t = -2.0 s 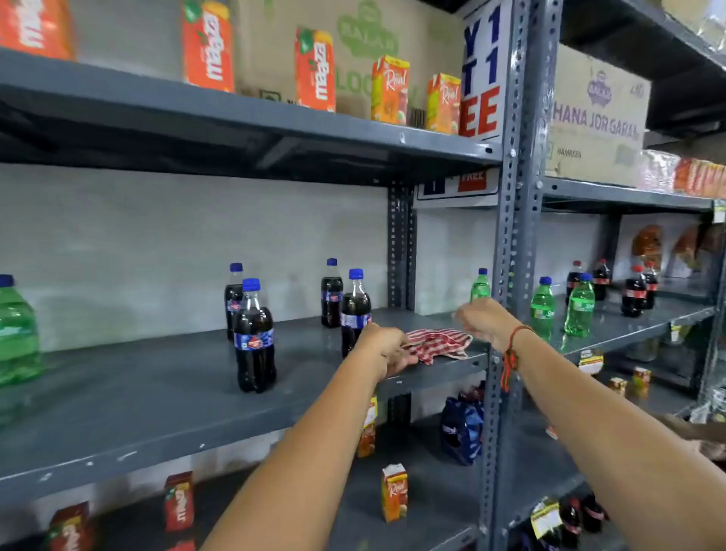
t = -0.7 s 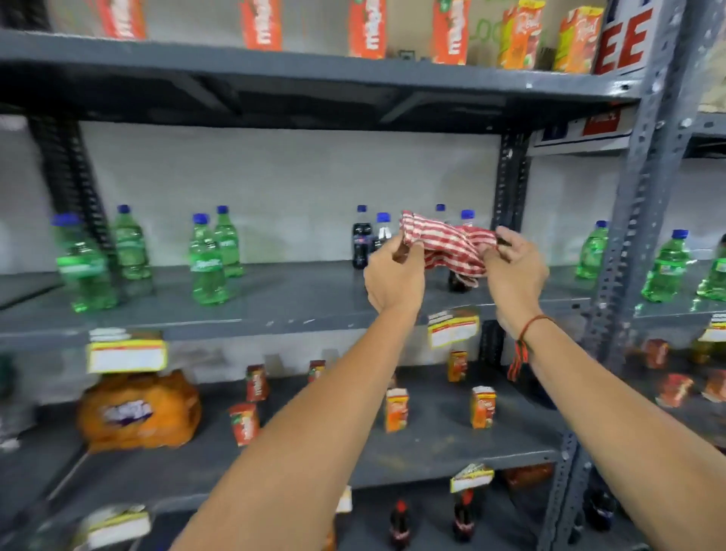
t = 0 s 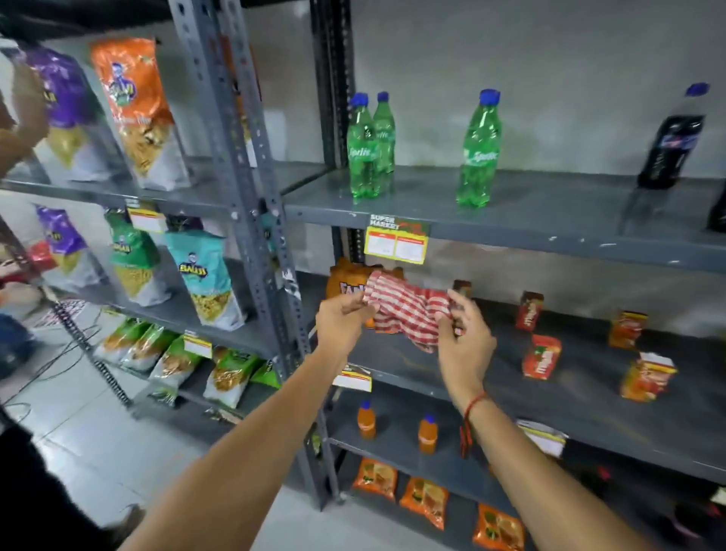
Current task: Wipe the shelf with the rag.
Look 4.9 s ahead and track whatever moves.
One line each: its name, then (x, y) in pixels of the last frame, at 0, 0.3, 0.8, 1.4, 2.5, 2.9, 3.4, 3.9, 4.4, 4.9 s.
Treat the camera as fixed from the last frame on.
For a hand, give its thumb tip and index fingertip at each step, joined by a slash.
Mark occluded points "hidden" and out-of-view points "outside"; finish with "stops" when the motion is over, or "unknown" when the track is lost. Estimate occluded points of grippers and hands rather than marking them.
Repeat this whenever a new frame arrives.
red and white checked rag: (406, 307) (386, 338) (382, 348) (374, 345) (465, 374) (443, 371) (532, 398) (516, 399) (615, 420) (613, 422)
left hand: (376, 307)/(378, 301) (361, 339)/(366, 330) (359, 346)/(358, 346) (340, 353)/(343, 328) (403, 363)/(399, 343) (410, 365)/(405, 348) (470, 382)/(461, 363) (481, 385)/(470, 365) (537, 401)/(521, 379) (579, 417)/(558, 394)
right hand: (444, 317)/(450, 292) (413, 338)/(419, 317) (396, 353)/(409, 335) (367, 354)/(361, 327) (481, 389)/(462, 363) (448, 385)/(434, 352) (551, 431)/(527, 389) (516, 419)/(498, 383) (632, 447)/(611, 405) (619, 444)/(594, 405)

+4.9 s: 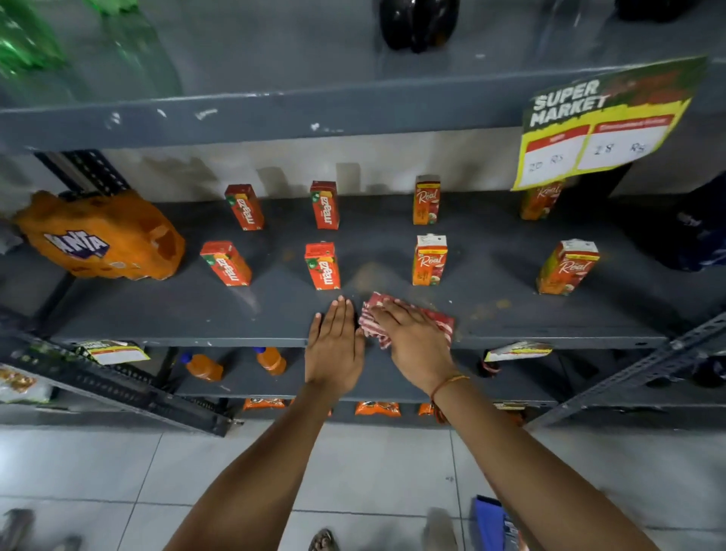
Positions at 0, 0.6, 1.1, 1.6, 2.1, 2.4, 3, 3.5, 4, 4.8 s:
red and white checked rag: (395, 319) (504, 314) (499, 315) (604, 337) (647, 300) (617, 215) (562, 203) (607, 251) (615, 307) (545, 336)
left hand: (357, 328)/(346, 303) (417, 331)/(406, 301) (442, 329)/(428, 300) (473, 331)/(464, 300) (495, 320)/(485, 291) (488, 319)/(478, 292) (488, 319)/(479, 292) (487, 320)/(479, 293) (490, 318)/(475, 292) (478, 322)/(463, 302)
right hand: (399, 342)/(376, 307) (526, 328)/(505, 298) (519, 333)/(489, 301) (627, 352)/(616, 333) (664, 313)/(660, 281) (629, 233)/(633, 203) (563, 211)/(556, 187) (596, 278)/(591, 238) (613, 335)/(606, 289) (565, 341)/(532, 316)

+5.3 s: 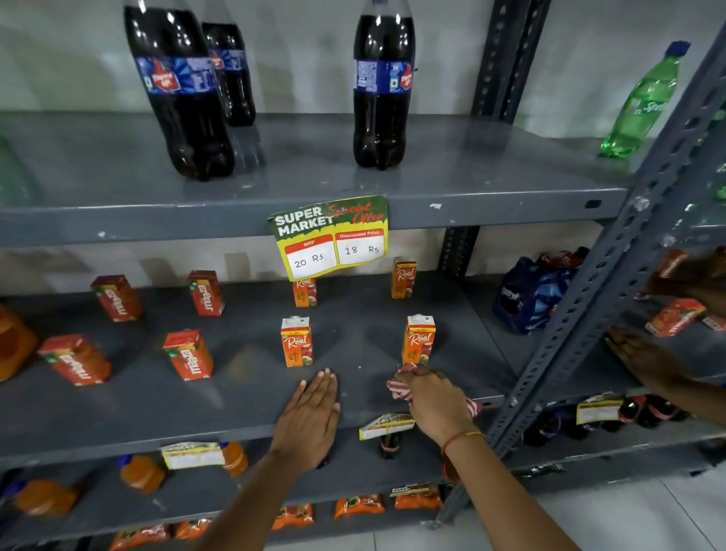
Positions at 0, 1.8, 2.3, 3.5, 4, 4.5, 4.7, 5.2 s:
red and white checked rag: (408, 386) (338, 291) (338, 331) (377, 369) (389, 373) (352, 387) (365, 362) (325, 365)
left hand: (332, 404)/(325, 388) (267, 396)/(263, 370) stops
right hand: (417, 396)/(398, 371) (346, 312)/(346, 313) (342, 353)/(329, 325) (378, 389)/(368, 362) (398, 384)/(384, 355) (373, 389)/(339, 370) (374, 378)/(353, 348) (343, 375)/(315, 353)

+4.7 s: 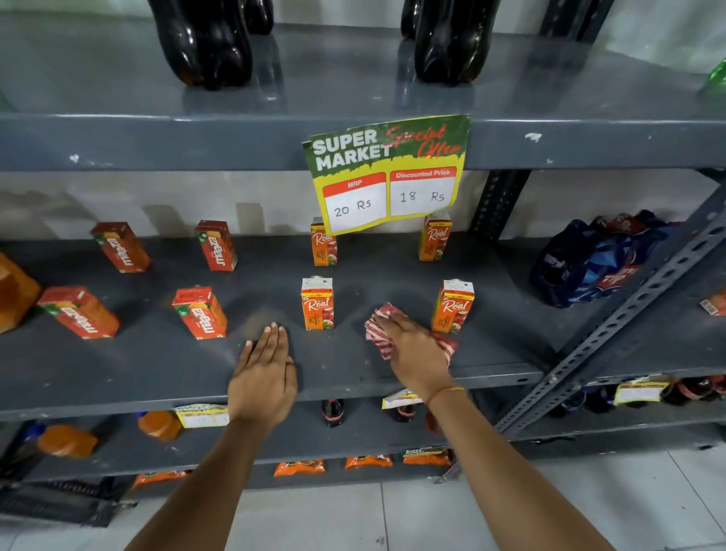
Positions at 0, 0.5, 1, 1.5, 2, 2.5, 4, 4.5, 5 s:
red and white checked rag: (391, 329) (351, 332) (361, 248) (365, 312) (279, 432) (240, 355) (253, 284) (253, 320) (249, 422)
left hand: (285, 359)/(277, 334) (287, 359)/(278, 334) (286, 359)/(281, 333) (285, 364)/(279, 340) (257, 369)/(255, 334) (170, 372)/(166, 348) (171, 366)/(170, 339) (170, 368)/(170, 344) (166, 369)/(166, 348)
right hand: (401, 347)/(379, 314) (371, 344)/(341, 319) (366, 280)/(369, 275) (368, 338)/(353, 306) (300, 439)/(263, 405) (260, 376)/(246, 335) (241, 300)/(244, 272) (247, 343)/(246, 307) (258, 438)/(227, 409)

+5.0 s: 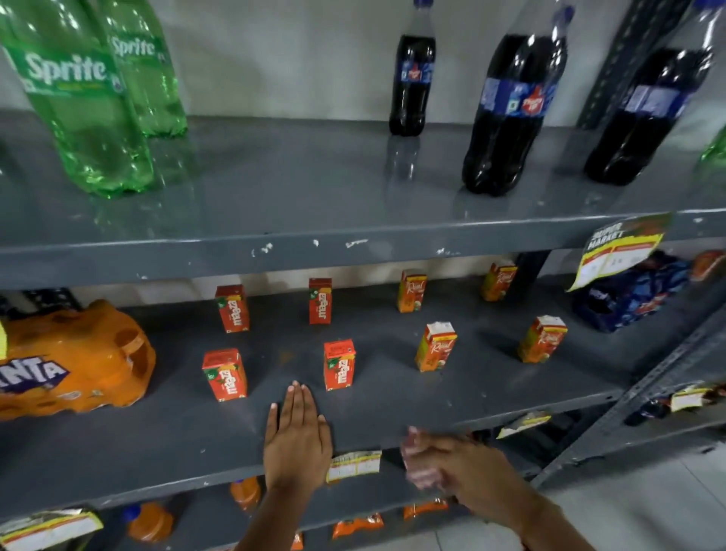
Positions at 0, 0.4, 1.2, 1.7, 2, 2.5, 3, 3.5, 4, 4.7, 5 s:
red and white checked rag: (422, 460) (471, 384) (428, 426) (425, 393) (408, 434) (387, 390) (368, 469) (269, 378) (272, 313) (270, 329) (274, 345)
left hand: (317, 421)/(300, 402) (317, 421)/(299, 400) (316, 420)/(299, 399) (316, 420)/(300, 397) (316, 419)/(300, 396) (318, 418)/(300, 393) (310, 432)/(302, 410) (178, 436)/(162, 404) (176, 437)/(168, 409) stops
right hand: (432, 475)/(400, 450) (481, 394)/(466, 366) (441, 425)/(410, 414) (438, 401)/(417, 379) (416, 425)/(395, 423) (400, 396)/(380, 381) (383, 457)/(352, 448) (281, 387)/(269, 356) (263, 321)/(267, 294) (264, 347)/(271, 312) (258, 361)/(272, 329)

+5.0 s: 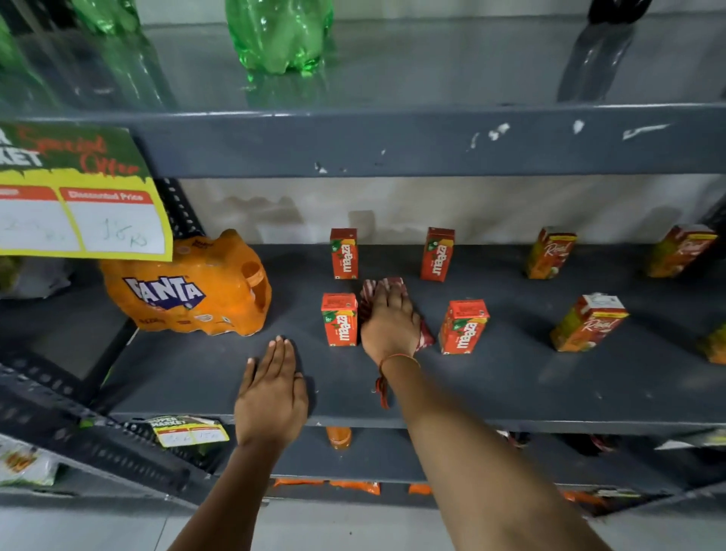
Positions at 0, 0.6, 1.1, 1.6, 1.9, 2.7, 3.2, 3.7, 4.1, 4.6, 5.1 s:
red and white checked rag: (386, 298) (422, 407) (509, 388) (510, 301) (439, 288) (484, 302) (491, 422) (367, 426) (254, 369) (259, 372) (272, 377)
left hand: (296, 374)/(285, 343) (295, 375)/(283, 341) (296, 375)/(283, 341) (296, 375)/(284, 347) (296, 375)/(284, 346) (296, 375)/(284, 345) (297, 374)/(284, 341) (295, 375)/(281, 343) (245, 402)/(233, 379) (243, 405)/(239, 390) (211, 386)/(213, 369)
right hand: (370, 312)/(384, 280) (427, 466)/(408, 401) (529, 410)/(502, 378) (519, 296)/(507, 282) (453, 289)/(433, 273) (491, 322)/(478, 297) (500, 442)/(473, 400) (395, 433)/(353, 403) (272, 378)/(239, 352) (269, 391)/(237, 356) (303, 353)/(320, 346)

